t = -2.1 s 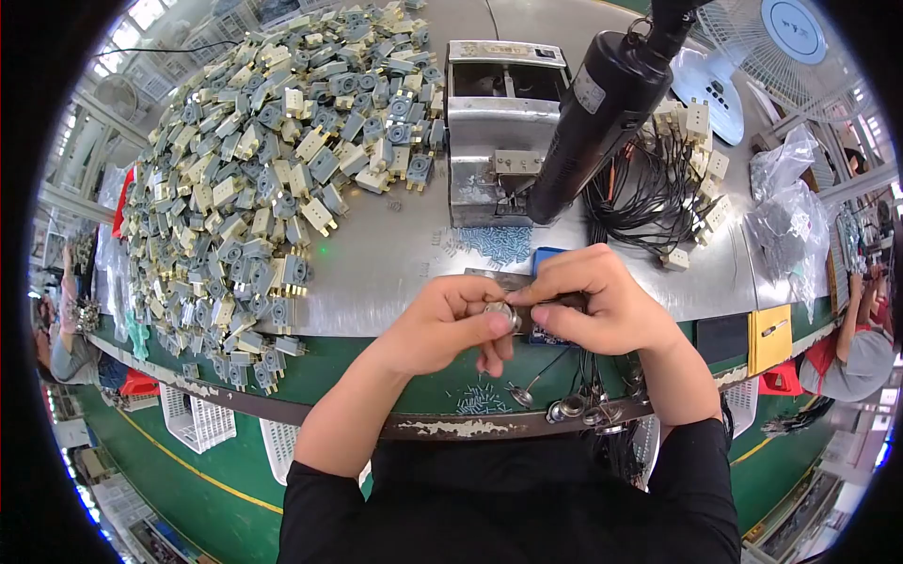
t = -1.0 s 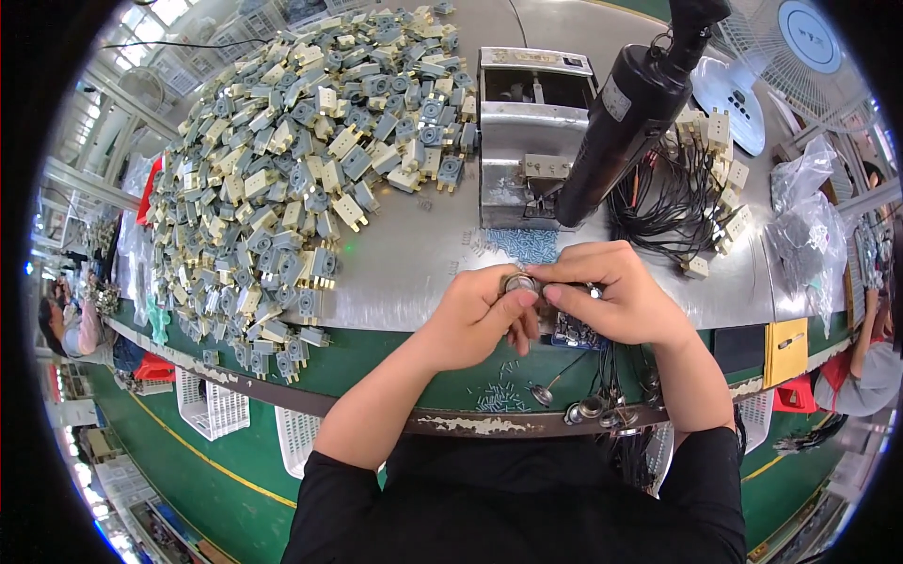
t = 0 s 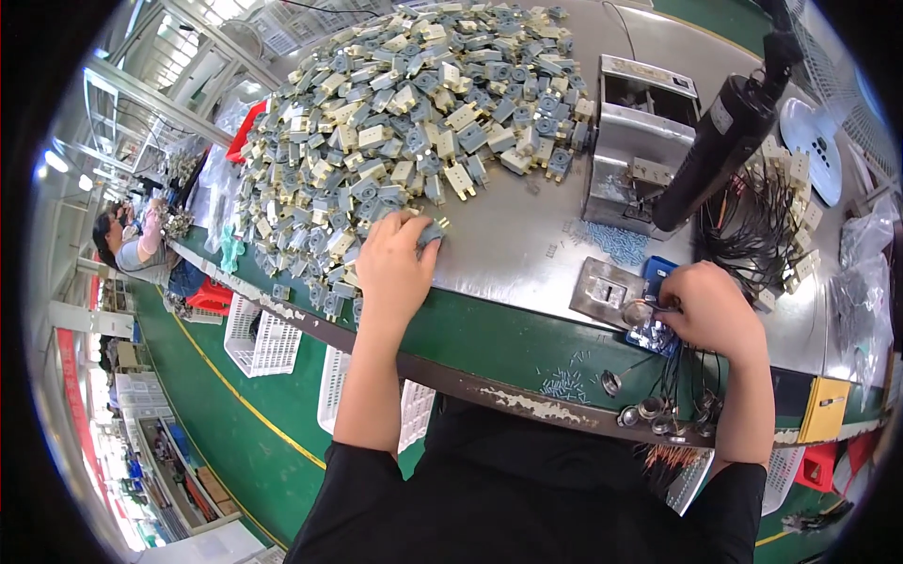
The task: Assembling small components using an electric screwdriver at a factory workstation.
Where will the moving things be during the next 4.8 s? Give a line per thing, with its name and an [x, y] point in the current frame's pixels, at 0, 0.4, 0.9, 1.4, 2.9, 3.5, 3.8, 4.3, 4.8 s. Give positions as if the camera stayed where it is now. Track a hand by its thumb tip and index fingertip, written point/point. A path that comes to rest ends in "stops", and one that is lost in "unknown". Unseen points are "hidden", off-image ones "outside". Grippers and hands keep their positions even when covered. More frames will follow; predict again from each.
round metal capsule with black lead: [638, 313] [632, 312] [655, 296] [683, 286] [670, 304] [655, 261] [646, 266] [638, 268] [617, 264]
grey and cream switch housing: [429, 233] [488, 257] [553, 288] [582, 280] [611, 289] stops
left hand: [435, 241]/[425, 216] [487, 267]/[490, 227] [550, 308]/[554, 243] [583, 311]/[596, 243] [575, 255]/[582, 237] [604, 301]/[609, 284] [601, 302]/[605, 283] [600, 307]/[608, 283] [612, 280]/[626, 241]
right hand: [670, 319]/[675, 307] [669, 316]/[673, 305] [676, 300]/[680, 285] [692, 285]/[689, 265] [695, 317]/[686, 303] [676, 291]/[678, 274] [671, 291]/[671, 275] [665, 294]/[664, 275] [648, 287]/[647, 261]

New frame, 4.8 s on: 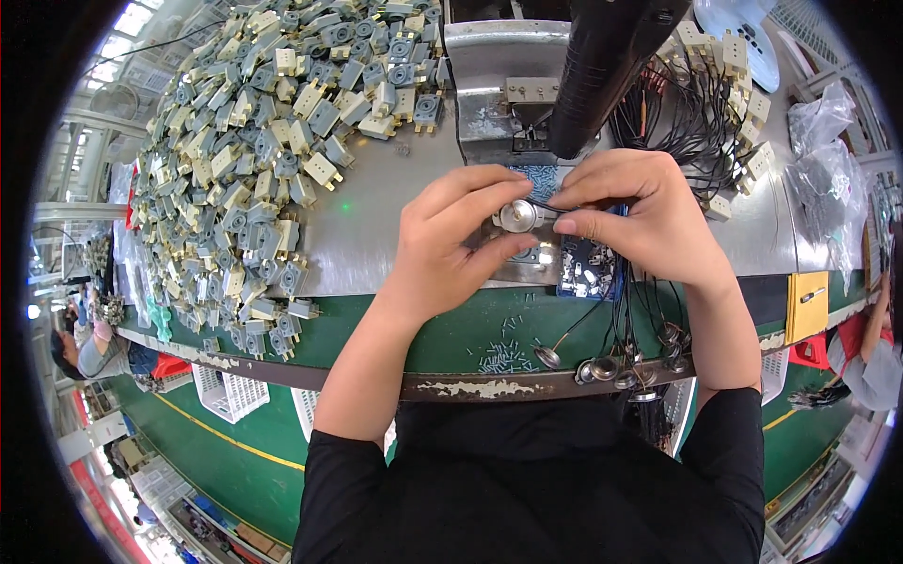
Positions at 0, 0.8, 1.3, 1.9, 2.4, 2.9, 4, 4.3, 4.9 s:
black electric screwdriver: [607, 56] [607, 56] [607, 56] [607, 56] [607, 56] [607, 56] [639, 3] outside [564, 14]
round metal capsule with black lead: [518, 216] [523, 248] stops
left hand: [519, 235]/[521, 185] [529, 272]/[535, 231] [527, 273]/[532, 236] [532, 270]/[532, 236] [535, 266]/[533, 234] [533, 269]/[529, 235] [531, 274]/[538, 243] stops
right hand: [565, 234]/[556, 203] [582, 256]/[560, 244] [577, 249]/[558, 237] [577, 223]/[561, 203] [562, 233]/[558, 210] [557, 235]/[545, 213] unknown

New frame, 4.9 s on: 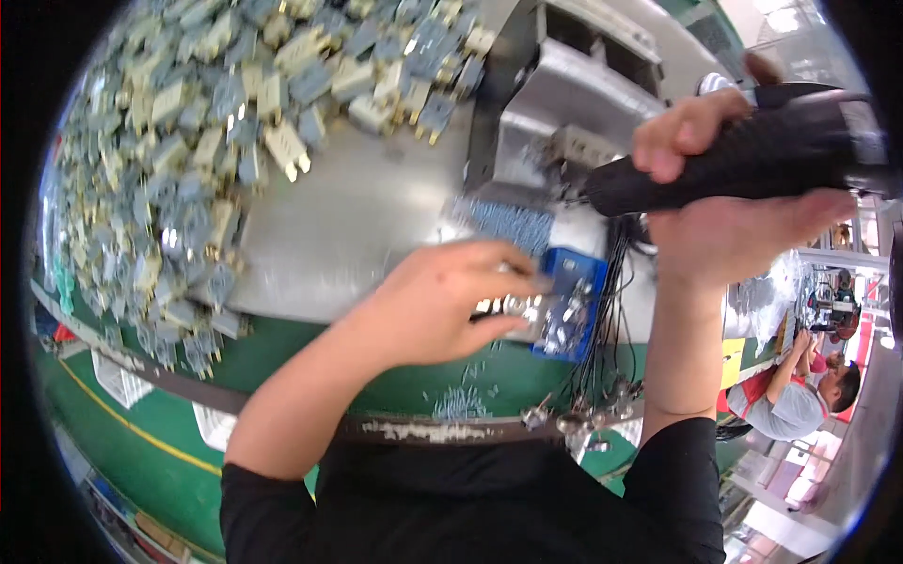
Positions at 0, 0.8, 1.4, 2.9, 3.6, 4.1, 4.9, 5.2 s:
black electric screwdriver: [745, 155] [709, 320] [693, 344] [749, 136] [702, 254] [687, 301] [748, 254] [707, 170]
right hand: [848, 249]/[695, 52] [797, 430]/[739, 183] [751, 469]/[711, 291] [857, 223]/[725, 46] [822, 413]/[694, 95] [785, 441]/[682, 179] [857, 360]/[758, 91] [792, 211]/[701, 107]

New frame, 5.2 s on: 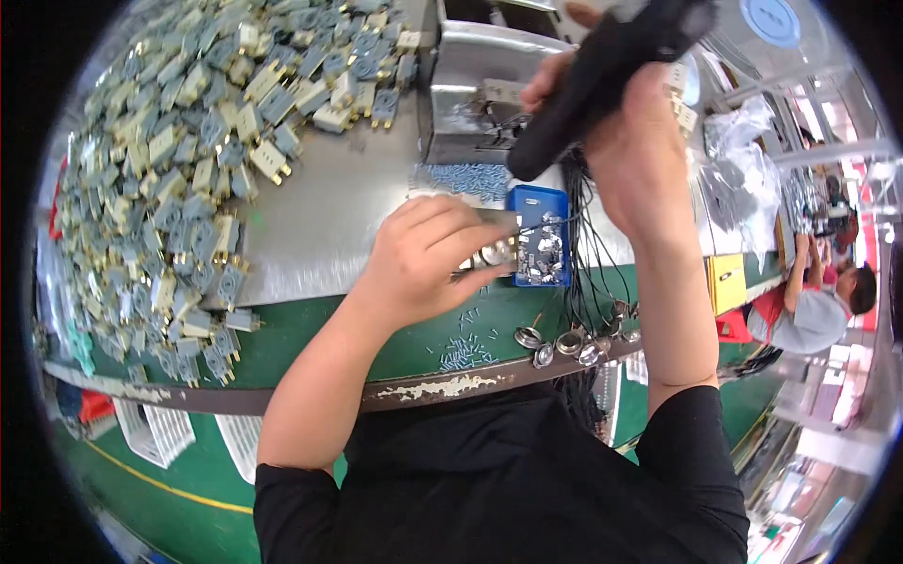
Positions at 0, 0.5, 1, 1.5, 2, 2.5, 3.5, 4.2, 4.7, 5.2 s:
black electric screwdriver: [600, 73] [570, 52] stops
round metal capsule with black lead: hidden hidden hidden hidden hidden hidden [708, 284] [507, 251] [466, 224] [507, 238]
left hand: [495, 267]/[502, 235] [495, 276]/[495, 246] [493, 266]/[476, 227] [501, 303]/[481, 266] [501, 310]/[482, 286] [518, 324]/[506, 310] [573, 341]/[578, 311] [556, 283]/[545, 218] [479, 218]/[471, 231] [505, 242]/[511, 220]
right hand: [664, 62]/[569, 25] [510, 295]/[504, 242] [506, 267]/[512, 232] [678, 110]/[689, 129] [578, 207]/[584, 208] [579, 198]/[580, 210] [618, 209]/[603, 215] [550, 243]/[549, 230] [520, 236]/[511, 233] [549, 241]/[544, 226]

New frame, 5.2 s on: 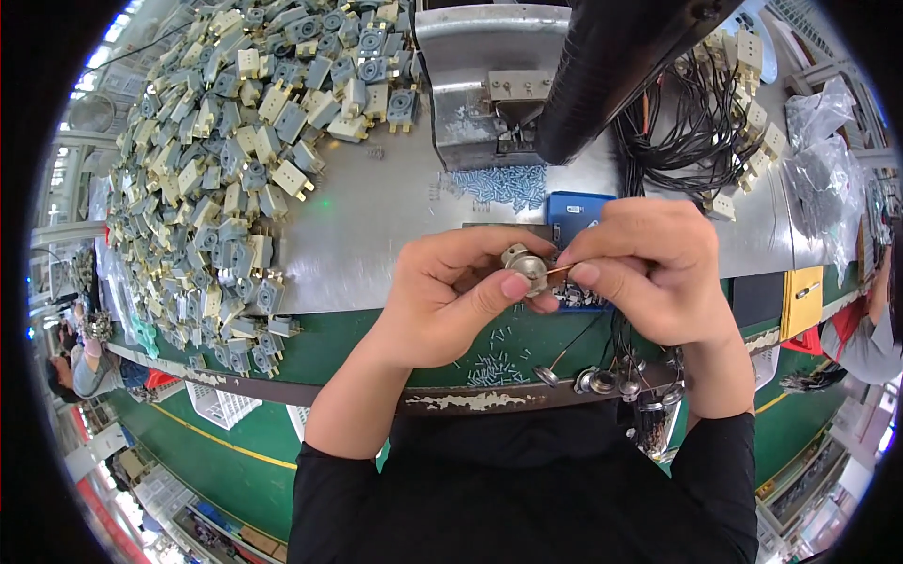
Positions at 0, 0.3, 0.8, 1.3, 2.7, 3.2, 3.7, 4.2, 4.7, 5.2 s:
round metal capsule with black lead: [526, 272] [537, 282] [556, 316] [532, 279] [653, 252] [589, 243] [608, 240] [618, 233] [632, 251] [656, 256]
grey and cream switch housing: [291, 179] [291, 179] [291, 179] [291, 179] [295, 183] [325, 242] [359, 257] [366, 227] [516, 264] [494, 266]
left hand: [522, 278]/[539, 244] [530, 292]/[557, 255] [542, 326]/[544, 303] [501, 269]/[540, 264] [310, 206]/[289, 175] [339, 257]/[318, 241] [338, 290]/[349, 226] [343, 256]/[344, 191] [505, 283]/[515, 240] [508, 289]/[515, 259]
right hand: [575, 278]/[569, 261] [581, 276]/[585, 268] [561, 311]/[596, 292] [588, 281]/[542, 257] [615, 257]/[605, 222] [614, 255]/[603, 241] [618, 238]/[608, 219] [620, 230]/[606, 200] [611, 237]/[608, 225] [630, 254]/[632, 244]

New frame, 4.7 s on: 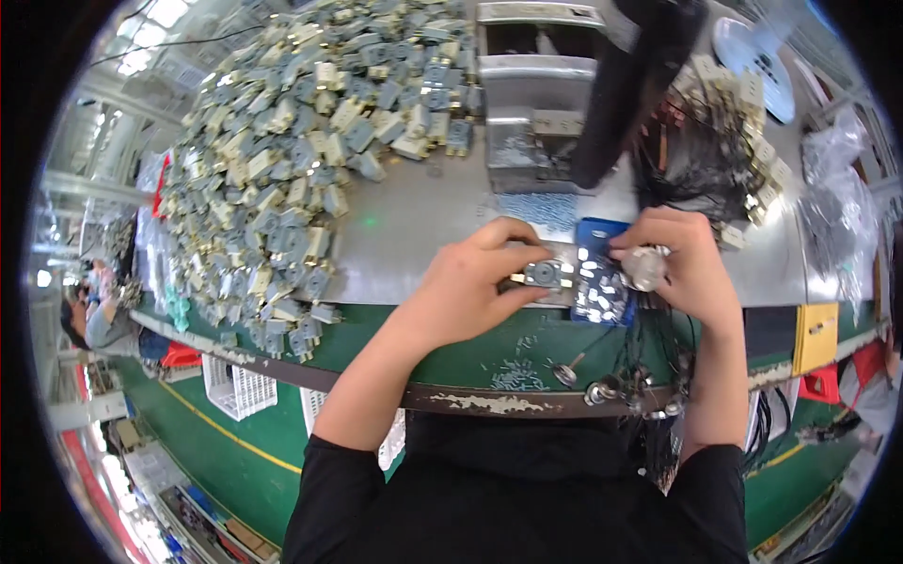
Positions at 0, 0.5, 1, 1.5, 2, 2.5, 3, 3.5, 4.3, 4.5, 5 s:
round metal capsule with black lead: [645, 268] [665, 271] [664, 288] [609, 239] [557, 249] [541, 270] [544, 272] [547, 272] [544, 268] [547, 268] [551, 270]
grey and cream switch housing: [543, 274] [524, 273] [540, 271] [538, 273] [536, 271] [521, 272] [524, 271] [527, 272] stops
left hand: [533, 292]/[544, 254] [535, 295]/[542, 269] [385, 198]/[372, 184] [535, 282]/[543, 265] [536, 296]/[541, 250] [539, 290]/[544, 254] [543, 291]/[550, 254] [547, 290]/[551, 259] [549, 288]/[547, 251] [548, 288]/[545, 253] [550, 289]/[564, 258]
right hand: [627, 256]/[625, 244] [642, 270]/[644, 259] [658, 311]/[656, 298] [632, 255]/[620, 250] [591, 266]/[585, 250] [583, 276]/[570, 263] [594, 281]/[569, 263] [601, 265]/[574, 255] [571, 257]/[568, 225] [571, 257]/[571, 230] [695, 171]/[721, 129]

